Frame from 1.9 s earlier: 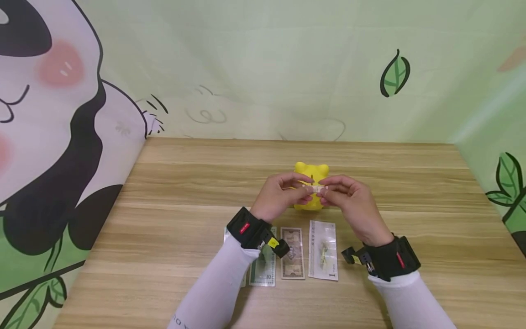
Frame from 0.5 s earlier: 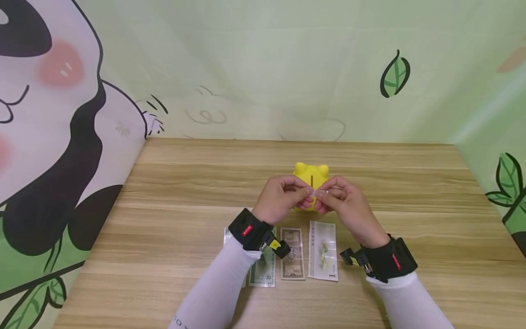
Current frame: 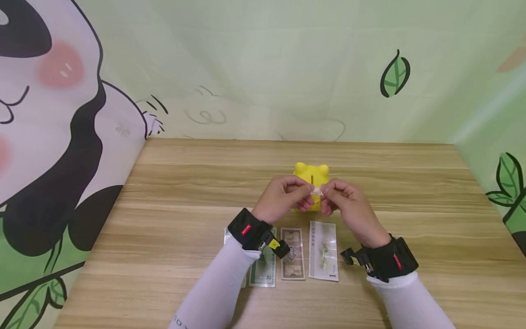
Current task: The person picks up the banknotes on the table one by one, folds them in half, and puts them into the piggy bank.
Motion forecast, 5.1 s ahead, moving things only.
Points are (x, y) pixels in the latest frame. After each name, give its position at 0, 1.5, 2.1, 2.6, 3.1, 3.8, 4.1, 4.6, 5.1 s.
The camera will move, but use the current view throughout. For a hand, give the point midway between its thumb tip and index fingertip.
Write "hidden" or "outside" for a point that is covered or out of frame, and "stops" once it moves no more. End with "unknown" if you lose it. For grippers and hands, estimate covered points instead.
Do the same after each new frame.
pinkish-brown banknote: (316, 191) (316, 187) (332, 181) (337, 181) (330, 184) (318, 181) (315, 175) stops
right hand: (315, 191) (317, 188) (329, 183) (331, 182) (324, 182) (314, 173) (310, 169) (309, 169) (306, 172)

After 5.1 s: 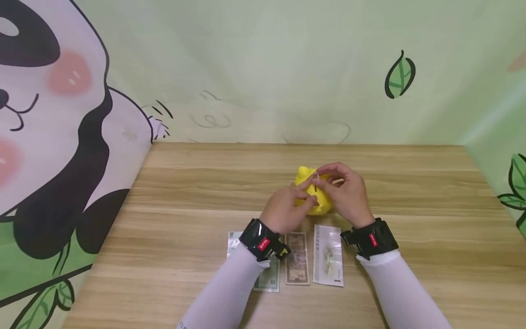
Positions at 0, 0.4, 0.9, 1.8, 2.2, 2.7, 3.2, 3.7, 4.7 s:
pale banknote marked 2 with QR codes: (233, 242) (233, 242) (233, 242) (233, 242) (233, 242) (233, 242) (233, 242) (233, 242) (258, 229)
left hand: (310, 199) (310, 198) (310, 198) (309, 198) (310, 197) (280, 193) (229, 223) (225, 235) (237, 218)
right hand: (309, 175) (309, 179) (310, 179) (310, 181) (310, 181) (301, 185) (265, 222) (247, 245) (275, 215)

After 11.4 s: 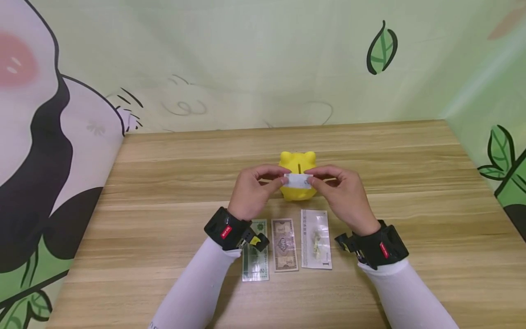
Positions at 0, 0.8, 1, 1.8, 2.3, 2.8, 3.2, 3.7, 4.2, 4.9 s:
left hand: (283, 175) (287, 177) (285, 177) (286, 178) (286, 178) (289, 183) (290, 184) (287, 185) (295, 187) (293, 187)
right hand: (302, 175) (303, 172) (300, 176) (299, 177) (299, 177) (295, 183) (293, 187) (294, 185) (297, 183) (296, 182)

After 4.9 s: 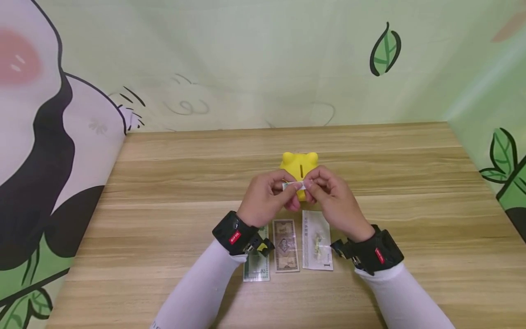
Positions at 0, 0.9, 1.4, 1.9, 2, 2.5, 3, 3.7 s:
pale banknote marked 2 with QR codes: (298, 186) (301, 182) (301, 185) (303, 185) (303, 185) (302, 184) (304, 179) (329, 170)
right hand: (299, 182) (300, 180) (299, 184) (301, 182) (301, 182) (301, 180) (305, 175) (322, 171)

